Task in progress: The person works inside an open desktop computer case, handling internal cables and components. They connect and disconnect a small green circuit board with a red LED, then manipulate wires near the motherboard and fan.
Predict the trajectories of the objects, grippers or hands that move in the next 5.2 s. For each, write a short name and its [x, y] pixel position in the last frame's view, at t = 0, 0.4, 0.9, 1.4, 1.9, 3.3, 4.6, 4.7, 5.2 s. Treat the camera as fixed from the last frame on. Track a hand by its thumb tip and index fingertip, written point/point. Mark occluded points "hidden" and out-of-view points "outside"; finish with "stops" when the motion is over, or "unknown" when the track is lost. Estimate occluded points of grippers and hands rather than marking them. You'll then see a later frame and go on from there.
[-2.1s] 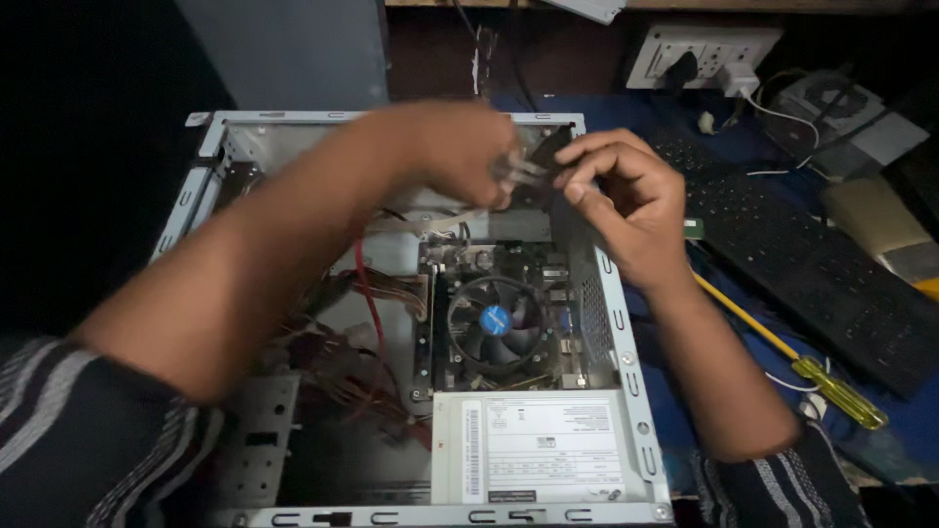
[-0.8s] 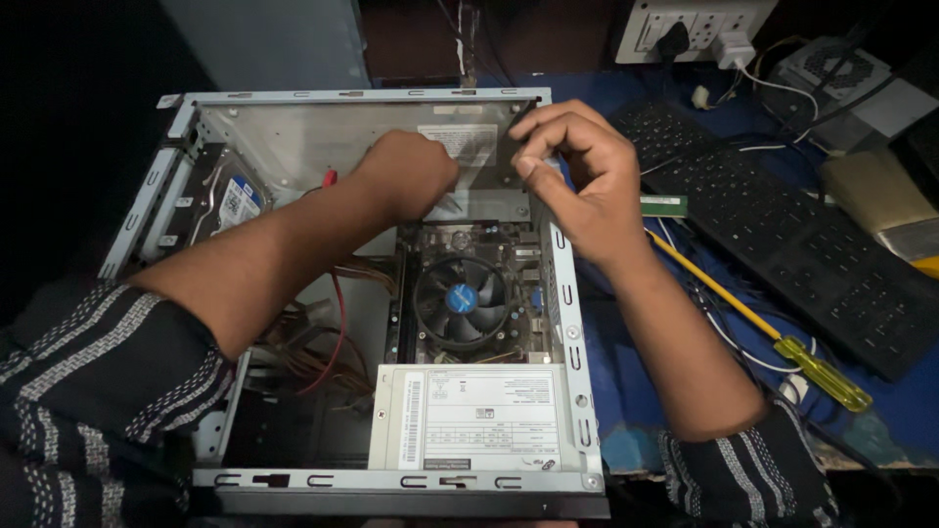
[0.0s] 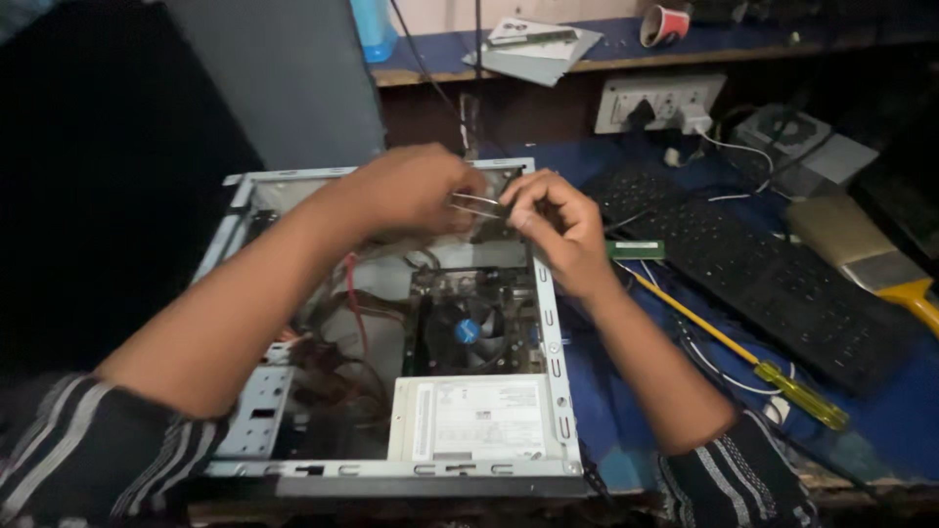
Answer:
metal tweezers: [475, 204] [386, 264] [451, 312] [452, 323] [475, 334] [464, 328] [469, 334] [469, 336] [462, 321]
left hand: [473, 236]/[474, 220] [448, 278]/[453, 268] [479, 327]/[491, 315] [485, 343]/[495, 330] [465, 349]/[488, 319] [457, 339]/[476, 300] [458, 346]/[475, 305] [457, 348]/[474, 308] [458, 338]/[475, 307]
right hand: [524, 224]/[528, 226] [518, 282]/[517, 271] [511, 321]/[519, 309] [511, 322]/[515, 315] [513, 325]/[516, 321] [505, 313]/[500, 305] stops

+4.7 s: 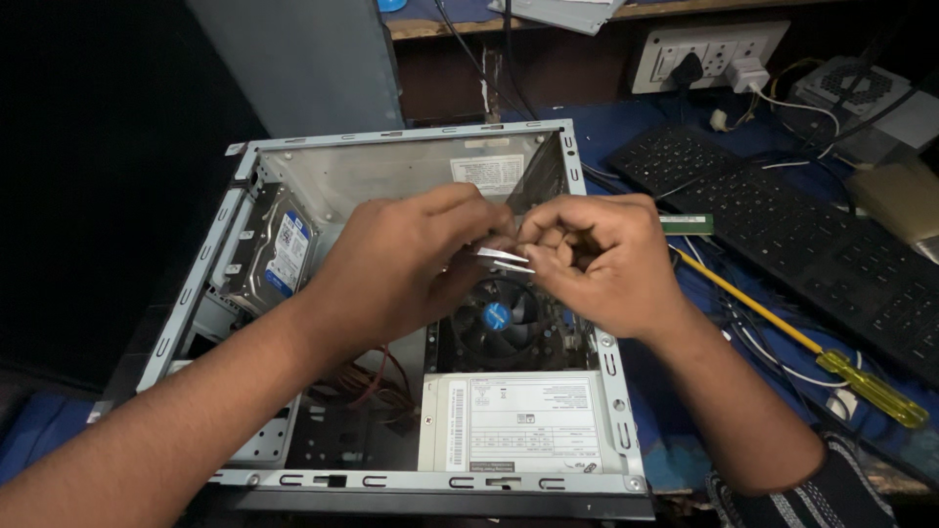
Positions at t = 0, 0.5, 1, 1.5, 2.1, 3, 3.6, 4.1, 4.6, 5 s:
metal tweezers: [499, 258] [493, 240] [499, 242] [475, 231] [497, 240] [515, 248] stops
left hand: [487, 271]/[504, 229] [489, 258]/[506, 225] [481, 253]/[508, 224] [509, 241]/[510, 241] [506, 241]/[509, 237] [506, 266]/[501, 258] stops
right hand: [530, 249]/[528, 243] [530, 244]/[533, 238] [538, 245]/[540, 246] [524, 244]/[530, 239] [529, 239]/[537, 240] [578, 222]/[579, 223] [579, 216]/[581, 216] [574, 216]/[576, 216] stops

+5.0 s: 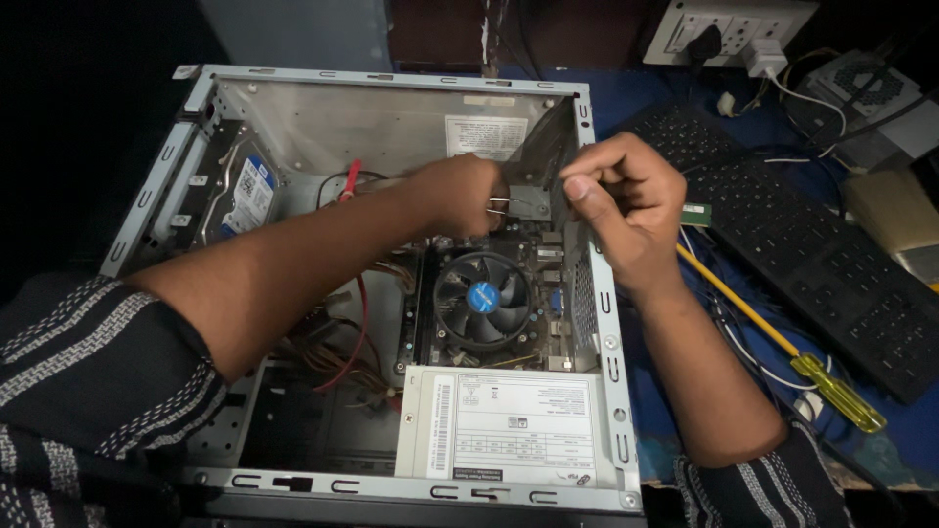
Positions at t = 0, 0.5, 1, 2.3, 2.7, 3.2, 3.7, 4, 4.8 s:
left hand: [489, 226]/[489, 213] [484, 224]/[489, 214] [485, 227]/[484, 219] [485, 230]/[481, 216] [484, 226]/[480, 217] [490, 232]/[486, 224] [488, 236]/[481, 230] stops
right hand: [573, 181]/[574, 180] [572, 180]/[574, 179] [571, 180]/[573, 178] [571, 179]/[573, 179] [571, 182]/[573, 180] [578, 196]/[578, 192] [570, 200]/[572, 196] stops

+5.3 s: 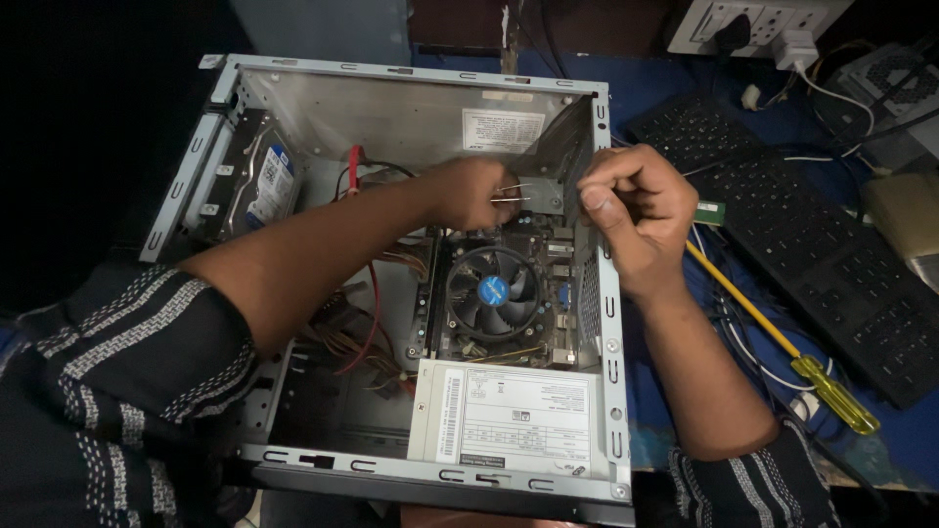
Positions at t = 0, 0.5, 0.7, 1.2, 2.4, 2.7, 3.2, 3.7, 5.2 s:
metal tweezers: [508, 194] [511, 191] [517, 193] [526, 200] [521, 192] [517, 190] [505, 180] [507, 179] [518, 180]
left hand: [502, 218]/[495, 207] [509, 215]/[500, 213] [518, 216]/[506, 222] [520, 222]/[516, 215] [514, 216]/[507, 210] [510, 212]/[506, 207] [499, 205]/[496, 203] [502, 207]/[499, 204] [507, 206]/[511, 197]
right hand: [588, 190]/[592, 189] [624, 192]/[620, 177] [665, 175]/[636, 158] [655, 191]/[624, 168] [639, 180]/[610, 156] [641, 179]/[610, 153] [730, 128]/[666, 96] [709, 138]/[659, 93] [700, 158]/[658, 115]

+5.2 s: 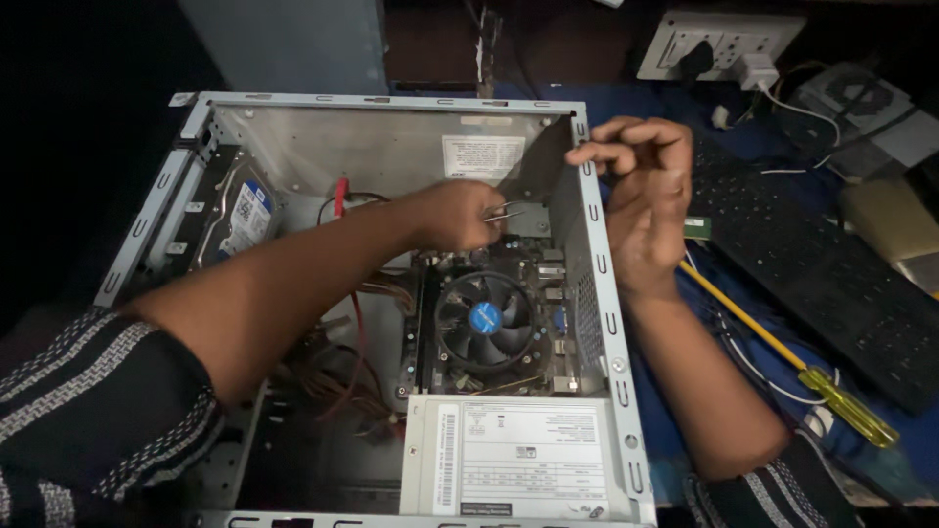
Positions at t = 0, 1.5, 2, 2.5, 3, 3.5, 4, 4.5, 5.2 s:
metal tweezers: [500, 213] [432, 113] [150, 186] [83, 186] [71, 200] [66, 214] hidden hidden hidden
open desktop computer case: [381, 304] [381, 304] [381, 304] [381, 304] [381, 304] [360, 286] [404, 261] [424, 282] [389, 261]
black power cable: hidden hidden [583, 423] [576, 400] [565, 420] [610, 432] [690, 498] stops
left hand: [491, 238]/[495, 230] [416, 142]/[417, 115] [137, 225]/[113, 190] [76, 216]/[57, 199] [128, 201]/[84, 201] [149, 186]/[158, 199] [216, 280]/[232, 260] [203, 316]/[225, 305] [170, 265]/[201, 266]
right hand: [674, 179]/[629, 142] [610, 141]/[589, 146] [611, 260]/[610, 257] [560, 397]/[557, 361] [547, 384]/[550, 368] [576, 377]/[598, 373] [637, 334]/[599, 330] [664, 399]/[642, 372] [657, 324]/[613, 330]

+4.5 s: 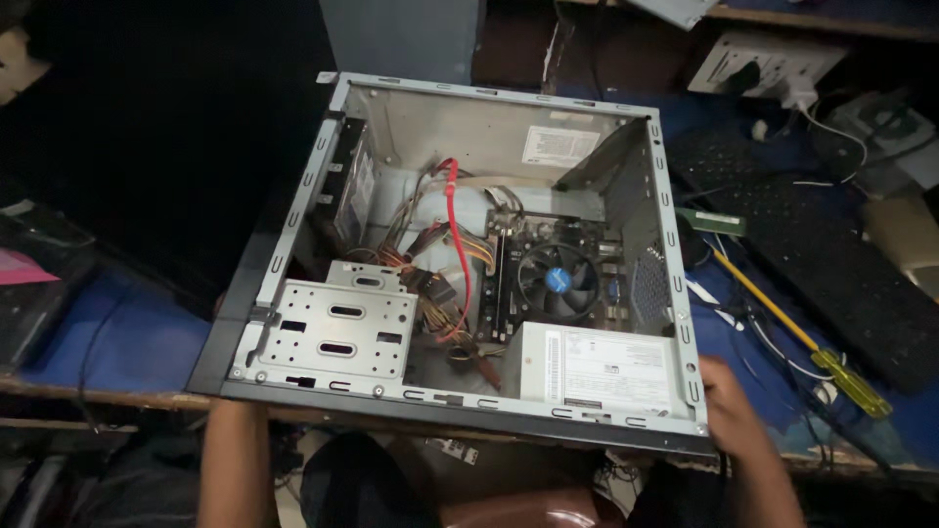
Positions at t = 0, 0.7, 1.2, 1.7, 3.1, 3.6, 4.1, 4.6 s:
open desktop computer case: [472, 261] [453, 237] [476, 246] stops
left hand: [267, 276]/[283, 268] [252, 225]/[272, 229] [356, 130]/[354, 123] [517, 187]/[507, 180] [504, 174]/[501, 168] [517, 159]/[519, 146] [517, 175]/[514, 159] [533, 189]/[523, 179]
right hand: [678, 391]/[657, 366] [681, 319]/[636, 323] [651, 294]/[626, 299] [648, 336]/[631, 333] [651, 347]/[636, 340] [648, 320]/[634, 317] [658, 325]/[643, 318] [671, 365]/[657, 358]

